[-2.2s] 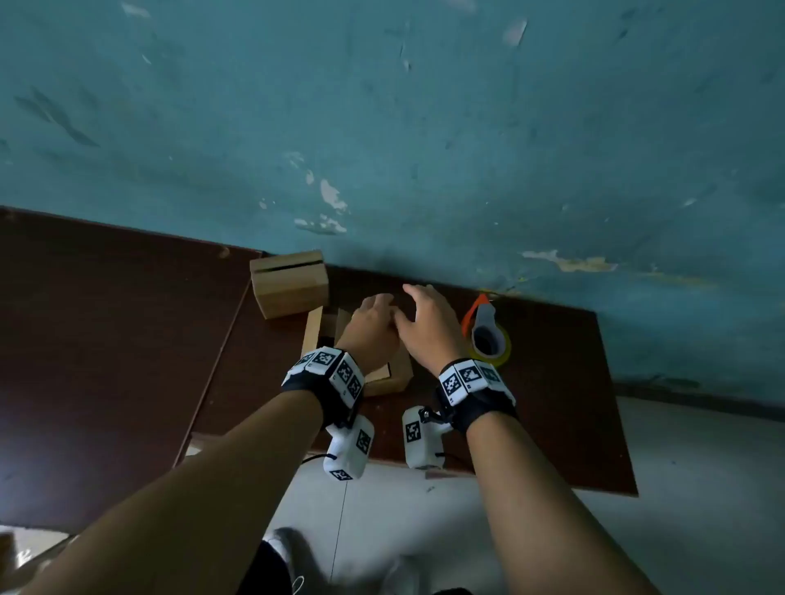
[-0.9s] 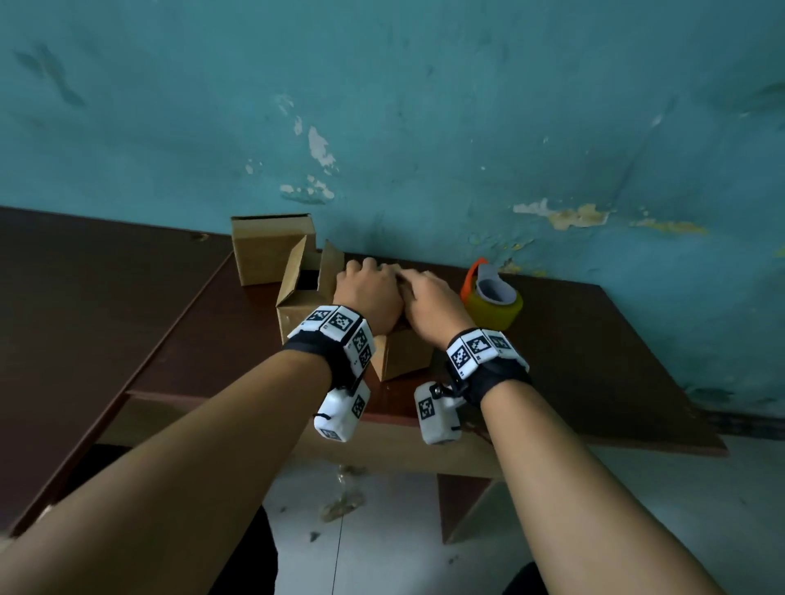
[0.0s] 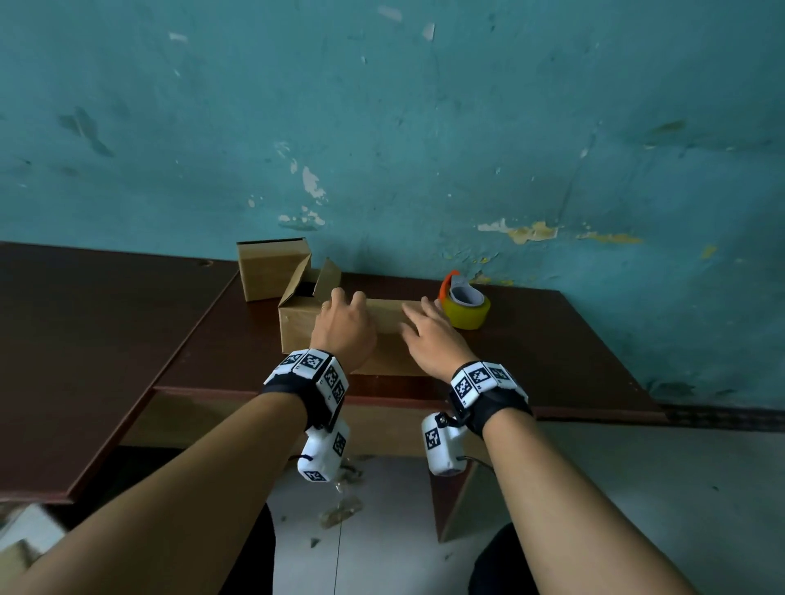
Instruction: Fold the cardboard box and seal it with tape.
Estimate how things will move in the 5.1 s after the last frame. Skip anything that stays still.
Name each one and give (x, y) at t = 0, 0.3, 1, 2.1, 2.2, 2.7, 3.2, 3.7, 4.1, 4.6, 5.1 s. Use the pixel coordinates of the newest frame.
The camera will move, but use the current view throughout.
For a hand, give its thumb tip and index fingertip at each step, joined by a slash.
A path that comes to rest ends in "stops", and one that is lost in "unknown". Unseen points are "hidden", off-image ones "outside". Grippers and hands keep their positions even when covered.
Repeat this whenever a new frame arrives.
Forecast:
small closed cardboard box: (385, 334) (384, 335) (374, 324) (390, 320) (391, 319) (390, 318) (390, 320) (386, 320) (382, 320) (387, 327) (384, 328)
orange tape dispenser with tape roll: (464, 302) (464, 302) (464, 302) (455, 297) (454, 297) (461, 295) (460, 297) (438, 249) (394, 258) (407, 276) (402, 281)
left hand: (364, 314)/(357, 315) (360, 315)/(361, 316) (356, 301)/(355, 305) (361, 292)/(361, 296) (360, 293)/(361, 294) (355, 296)/(358, 292) (356, 295)/(359, 294) (360, 292)/(358, 297) (353, 295)/(351, 295) (364, 298)/(360, 293) (354, 297)/(363, 297)
right hand: (401, 322)/(406, 301) (402, 321)/(406, 301) (395, 312)/(399, 292) (444, 299)/(453, 301) (443, 301)/(455, 299) (434, 310)/(458, 298) (444, 293)/(468, 312) (447, 203)/(430, 229) (397, 211)/(388, 232) (407, 235)/(418, 249) (369, 237)/(392, 263)

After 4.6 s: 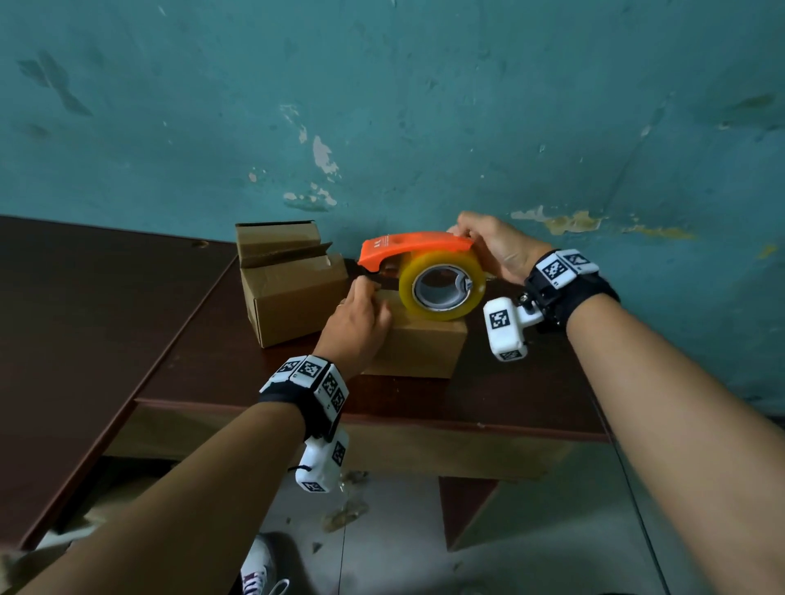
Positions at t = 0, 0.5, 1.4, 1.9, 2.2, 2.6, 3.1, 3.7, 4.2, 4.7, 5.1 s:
left hand: (387, 301)/(381, 293) (374, 299)/(386, 299) (359, 254)/(375, 264) (358, 272)/(373, 273) (358, 267)/(372, 272) (355, 283)/(361, 276) (346, 280)/(358, 278) (332, 284)/(343, 284) (335, 304)/(346, 306) (355, 315)/(362, 322) (358, 304)/(361, 316)
right hand: (445, 228)/(457, 245) (397, 227)/(424, 260) (411, 248)/(428, 262) (423, 275)/(419, 246) (420, 271)/(415, 240) (431, 289)/(427, 263) (434, 278)/(434, 260) (442, 273)/(442, 256) (439, 274)/(442, 257) stops

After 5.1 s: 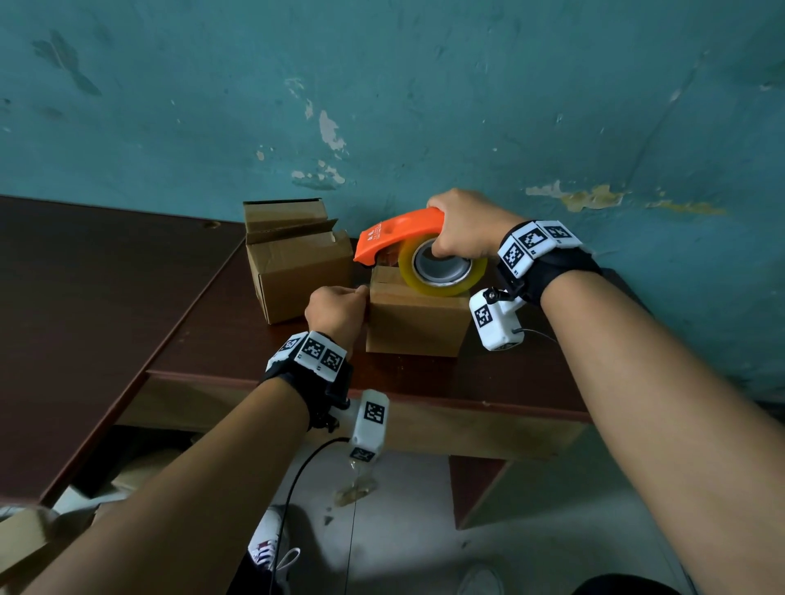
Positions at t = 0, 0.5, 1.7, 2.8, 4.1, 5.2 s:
orange tape dispenser with tape roll: (433, 252) (432, 251) (434, 252) (445, 254) (489, 259) (541, 276)
left hand: (362, 281)/(366, 293) (362, 284)/(334, 299) (420, 297)/(393, 252) (412, 290)/(398, 251) (411, 293)/(396, 258) (408, 294)/(396, 260)
right hand: (439, 248)/(442, 232) (439, 248)/(441, 232) (440, 246)/(443, 230) (452, 250)/(455, 232) (497, 258)/(497, 242) (553, 276)/(551, 263)

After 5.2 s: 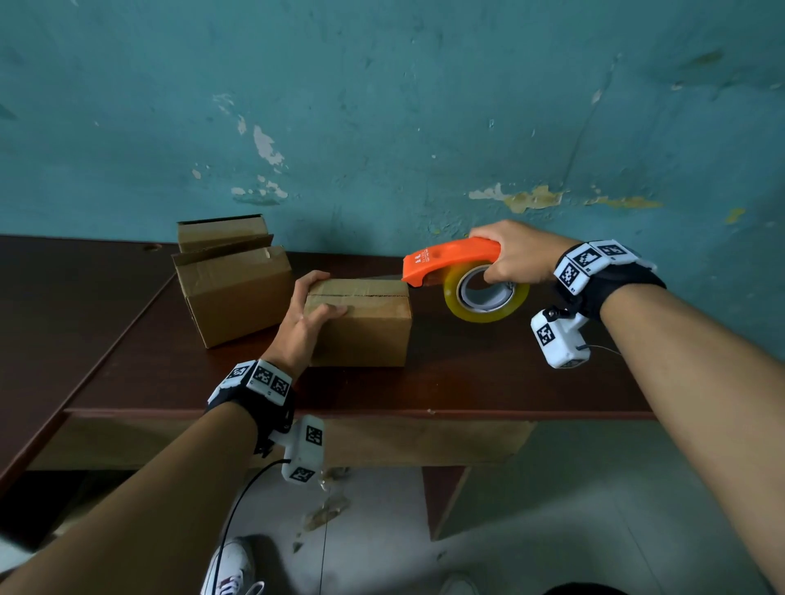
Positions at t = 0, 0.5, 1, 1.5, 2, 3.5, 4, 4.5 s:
orange tape dispenser with tape roll: (476, 278) (489, 283) (506, 296) (494, 309) (485, 314) (475, 326) (466, 278) (450, 300)
right hand: (488, 277)/(484, 264) (501, 283)/(497, 270) (519, 294)/(511, 283) (509, 311)/(500, 296) (506, 322)/(494, 304) (490, 314)/(475, 308) (475, 273)/(505, 269) (437, 315)/(459, 297)

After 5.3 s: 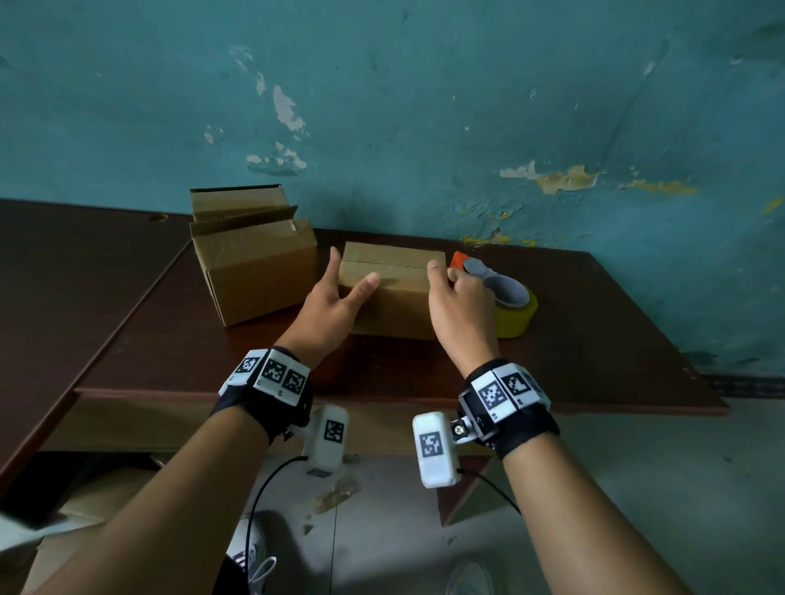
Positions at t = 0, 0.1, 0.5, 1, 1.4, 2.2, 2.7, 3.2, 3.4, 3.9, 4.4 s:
small closed cardboard box: (392, 290) (391, 270) (382, 268) (374, 277) (371, 282) (380, 279) (380, 266) (379, 266) (375, 265) (384, 271) (383, 269)
left hand: (375, 275)/(336, 247) (376, 275)/(337, 238) (377, 263)/(333, 246) (347, 261)/(309, 241) (363, 262)/(341, 257) (330, 253)/(327, 253) (338, 251)/(325, 245) (329, 253)/(319, 237) (317, 254)/(312, 238) (323, 250)/(324, 241) (328, 257)/(321, 245)
right hand: (437, 259)/(431, 289) (429, 251)/(433, 271) (390, 263)/(434, 266) (399, 263)/(428, 270) (384, 264)/(426, 281) (415, 252)/(431, 273) (420, 254)/(426, 259) (429, 254)/(440, 246) (435, 255)/(437, 245) (440, 260)/(445, 252) (437, 264)/(446, 251)

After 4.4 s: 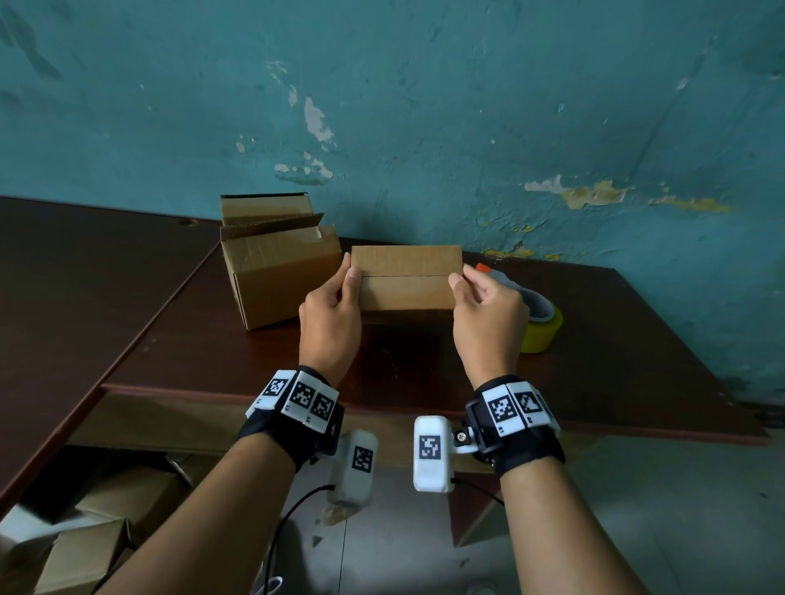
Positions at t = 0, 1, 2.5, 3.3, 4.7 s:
small closed cardboard box: (406, 277) (405, 288) (400, 288) (399, 290) (396, 310)
orange tape dispenser with tape roll: (537, 318) (537, 318) (537, 318) (510, 304) (462, 278)
left hand: (353, 263)/(345, 252) (358, 274)/(355, 244) (396, 290)/(388, 262) (401, 280)/(382, 247) (391, 254)/(402, 235)
right hand: (461, 274)/(470, 262) (439, 277)/(462, 257) (407, 298)/(411, 263) (482, 303)/(510, 301) (457, 264)/(477, 265)

